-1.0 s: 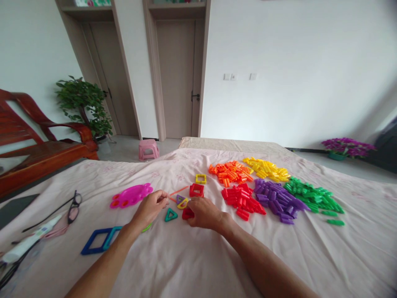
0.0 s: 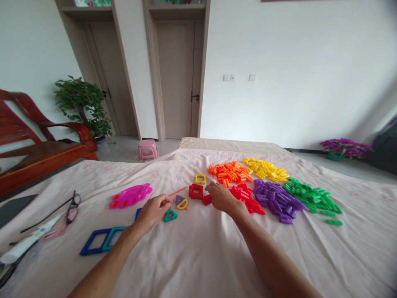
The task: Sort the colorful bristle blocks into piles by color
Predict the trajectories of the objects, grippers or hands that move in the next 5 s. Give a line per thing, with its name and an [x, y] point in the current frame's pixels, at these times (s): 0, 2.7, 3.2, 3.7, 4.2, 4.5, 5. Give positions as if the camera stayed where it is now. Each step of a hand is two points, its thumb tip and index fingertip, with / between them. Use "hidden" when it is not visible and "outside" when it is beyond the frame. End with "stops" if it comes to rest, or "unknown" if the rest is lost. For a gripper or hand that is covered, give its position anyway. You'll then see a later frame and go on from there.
purple triangle magnetic tile: [179, 199] [183, 200] [176, 197] [170, 195] [171, 194] stops
yellow-green semicircle magnetic tile: [182, 204] [182, 204] [180, 203] [172, 199] [173, 198] stops
left hand: [170, 204]/[172, 204] [181, 199]/[183, 197] [177, 197]/[176, 193] [167, 193]/[168, 192] [175, 198]/[171, 194] [175, 200]/[171, 193] [175, 193]/[173, 196]
right hand: [214, 197]/[207, 193] [203, 188]/[200, 185] stops

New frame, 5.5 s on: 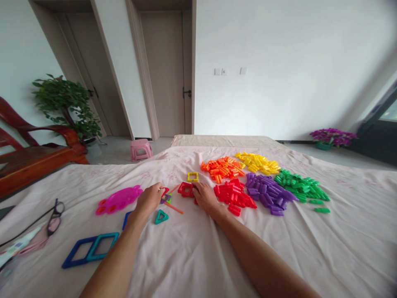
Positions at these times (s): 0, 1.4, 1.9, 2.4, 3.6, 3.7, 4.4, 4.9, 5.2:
red semicircle magnetic tile: [165, 191] [161, 221] [163, 227] stops
blue square magnetic tile: [128, 219] [128, 219] [128, 219] [135, 218] [145, 207] [154, 208] [150, 210] stops
lime green semicircle magnetic tile: [127, 233] [127, 233] [127, 233] [127, 233] [153, 210] [163, 209] [167, 208] stops
teal square magnetic tile: [104, 246] [104, 246] [104, 246] [104, 246] [104, 246] [104, 246] [104, 246] [102, 245] [133, 215]
left hand: [164, 189]/[164, 194] [164, 218]/[165, 217] [134, 199]/[134, 198] [134, 227]/[138, 211] [149, 202]/[148, 206] [156, 204]/[157, 206] [125, 212]/[127, 203] [103, 255]/[115, 237] [135, 214]/[135, 212]
right hand: [194, 189]/[190, 185] [200, 179]/[194, 182] [200, 179]/[194, 181] [198, 179]/[193, 181] [185, 191]/[180, 187] [170, 206]/[165, 196] [176, 205]/[170, 203] [175, 206]/[169, 209] [176, 206]/[170, 209]

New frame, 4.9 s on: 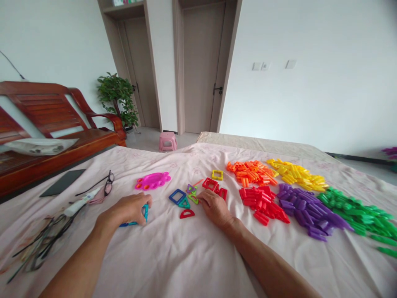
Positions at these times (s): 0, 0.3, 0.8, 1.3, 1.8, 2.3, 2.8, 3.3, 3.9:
blue square magnetic tile: [178, 196] [178, 196] [178, 196] [179, 195] [179, 191] [184, 189] [186, 189] [188, 194] [188, 201]
teal square magnetic tile: [141, 214] [167, 196] [189, 193] [197, 188] [197, 189] [199, 188] [198, 187] [193, 193] [192, 200]
teal triangle magnetic tile: [185, 204] [185, 204] [185, 204] [185, 204] [187, 196] [193, 193] [212, 200] stops
left hand: [141, 222]/[149, 210] [167, 197]/[167, 195] [189, 195]/[189, 194] [182, 200]/[179, 185] [184, 194]/[181, 184] [188, 194]/[182, 181] [191, 195]/[184, 183] [191, 200]/[189, 188] [197, 204]/[196, 194]

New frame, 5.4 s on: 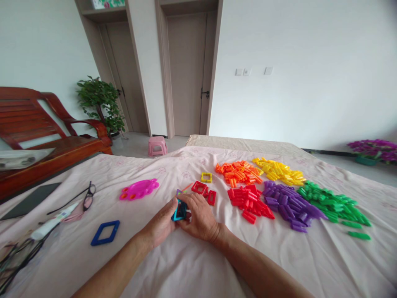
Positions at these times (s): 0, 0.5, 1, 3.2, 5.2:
blue square magnetic tile: [181, 210] [170, 192] [183, 179] [184, 183] [184, 183]
teal square magnetic tile: [179, 211] [170, 193] [183, 181] [184, 184] [184, 184]
left hand: [178, 198]/[187, 201] [176, 191]/[170, 180] [188, 183]/[180, 171] [109, 231]/[122, 219] unknown
right hand: [182, 218]/[176, 199] [199, 193]/[197, 182] [208, 189]/[201, 186] [206, 194]/[198, 192] [204, 194]/[197, 192]

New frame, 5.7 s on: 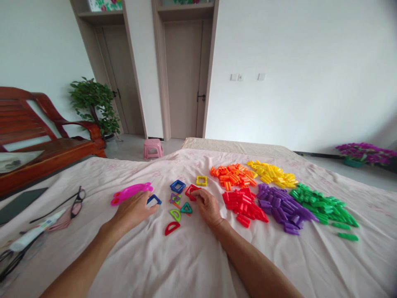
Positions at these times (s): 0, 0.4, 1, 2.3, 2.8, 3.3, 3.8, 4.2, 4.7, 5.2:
blue square magnetic tile: [153, 201] [171, 186] [177, 182] stops
left hand: [156, 204]/[152, 197] [175, 188]/[169, 184] [182, 183]/[174, 181] [191, 204]/[194, 191] [191, 203]/[193, 189] [190, 202]/[191, 188] [176, 190]/[180, 187] [170, 205]/[172, 197] [173, 204]/[173, 197] [178, 205]/[181, 196]
right hand: [198, 197]/[191, 196] [199, 199]/[190, 196] [199, 199]/[190, 196] [199, 199]/[200, 184] [198, 200]/[195, 185] [201, 199]/[198, 183] [203, 195]/[202, 182] [207, 189]/[205, 180] [206, 194]/[203, 182] [206, 194]/[202, 183]

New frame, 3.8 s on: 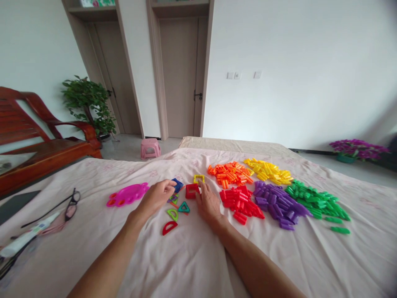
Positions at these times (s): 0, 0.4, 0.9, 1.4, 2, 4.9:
purple triangle magnetic tile: [173, 199] [173, 199] [172, 198] [176, 200] [176, 202] [181, 204]
left hand: [173, 190]/[176, 186] [167, 204]/[169, 196] [170, 203]/[170, 197] [175, 204]/[178, 196] [175, 206]/[178, 201] [182, 207]/[182, 205]
right hand: [200, 193]/[199, 181] [204, 188]/[202, 179] [203, 192]/[200, 181] [203, 192]/[199, 181] [204, 191]/[201, 181] [189, 204]/[182, 206]

